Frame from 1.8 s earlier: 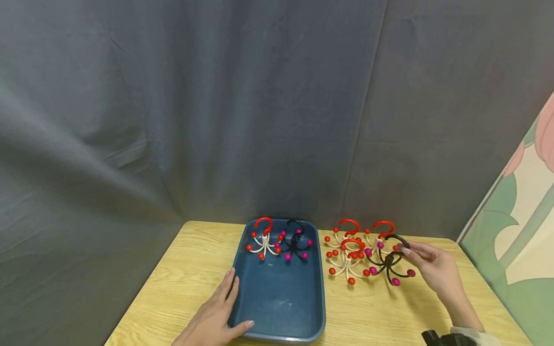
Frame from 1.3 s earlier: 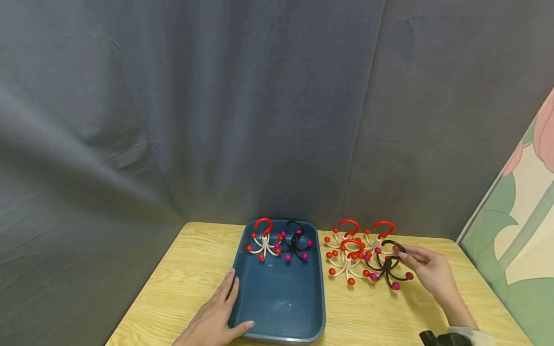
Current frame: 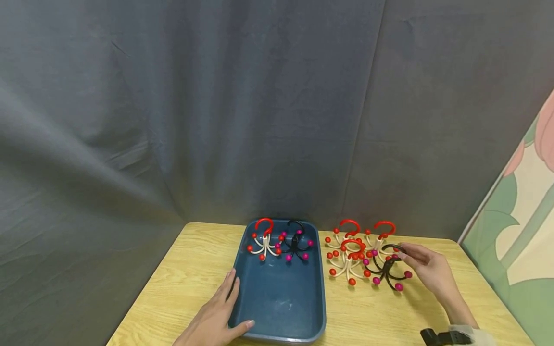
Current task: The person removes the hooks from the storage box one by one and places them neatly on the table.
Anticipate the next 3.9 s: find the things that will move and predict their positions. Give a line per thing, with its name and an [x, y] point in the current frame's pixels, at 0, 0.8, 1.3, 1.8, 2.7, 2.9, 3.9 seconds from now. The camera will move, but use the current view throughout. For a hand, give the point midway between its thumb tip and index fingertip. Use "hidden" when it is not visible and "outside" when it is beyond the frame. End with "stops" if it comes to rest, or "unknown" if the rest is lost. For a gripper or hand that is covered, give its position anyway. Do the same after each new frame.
black hook with pink balls: [295, 241] [295, 241] [295, 241] [295, 241] [295, 242] [295, 241] [299, 229]
right hand: [405, 249] [347, 218] [312, 215] [305, 222] [302, 226] [302, 225] [312, 212]

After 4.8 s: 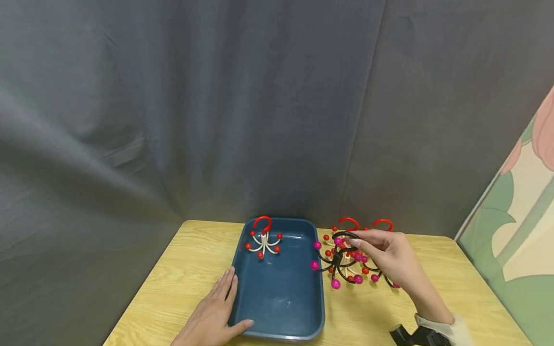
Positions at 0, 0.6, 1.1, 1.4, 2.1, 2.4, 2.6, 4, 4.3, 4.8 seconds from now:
black hook with pink balls: [338, 259] [354, 276] [355, 283] stops
right hand: [356, 240] [372, 260] [369, 268] [367, 269] [367, 268] [364, 267] [363, 266] [288, 214] [279, 212] [274, 215]

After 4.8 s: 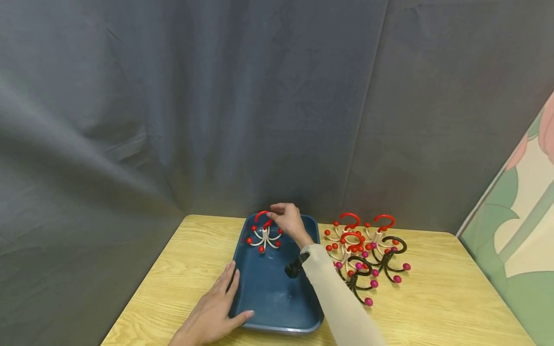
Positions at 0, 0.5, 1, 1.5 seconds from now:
white and red hook: [265, 234] [264, 235] [263, 233] [273, 218]

